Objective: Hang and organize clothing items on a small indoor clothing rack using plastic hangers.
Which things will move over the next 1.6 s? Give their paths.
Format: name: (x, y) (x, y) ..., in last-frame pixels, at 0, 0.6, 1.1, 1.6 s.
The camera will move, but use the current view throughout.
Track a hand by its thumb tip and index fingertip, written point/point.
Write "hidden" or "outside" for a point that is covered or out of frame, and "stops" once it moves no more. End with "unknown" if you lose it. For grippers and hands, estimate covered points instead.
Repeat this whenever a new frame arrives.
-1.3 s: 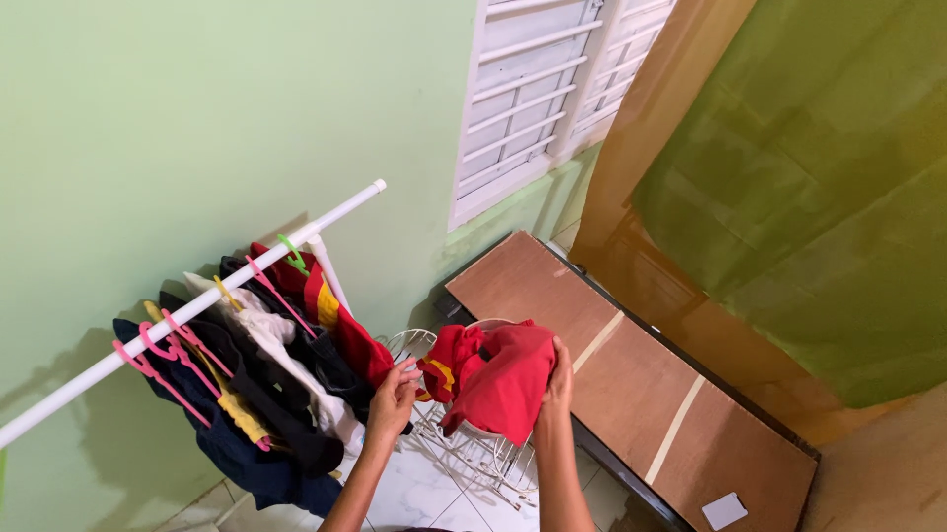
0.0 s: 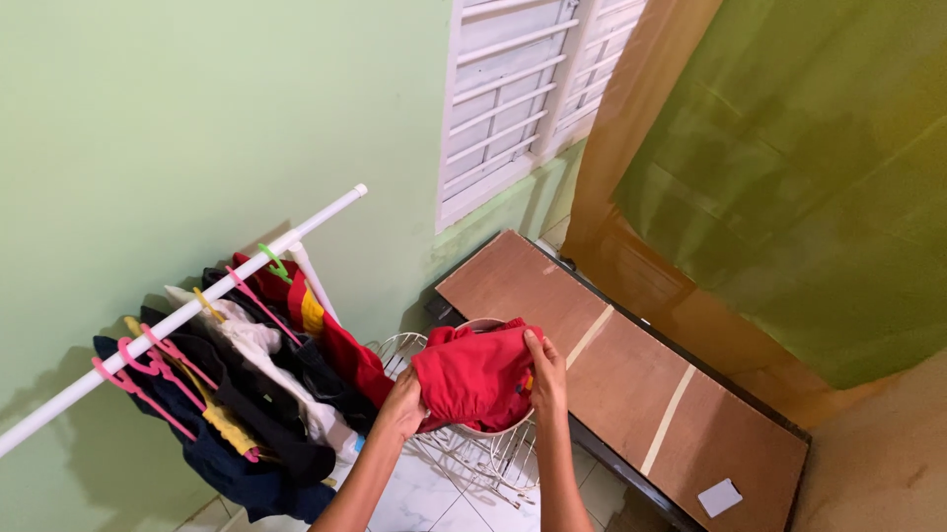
left hand: (425, 359)/(438, 352) (420, 352)/(440, 351) (446, 389)/(453, 333) (463, 396)/(475, 349)
right hand: (530, 333)/(523, 332) (523, 362)/(526, 320) (528, 339)/(518, 320) (527, 336)/(520, 323)

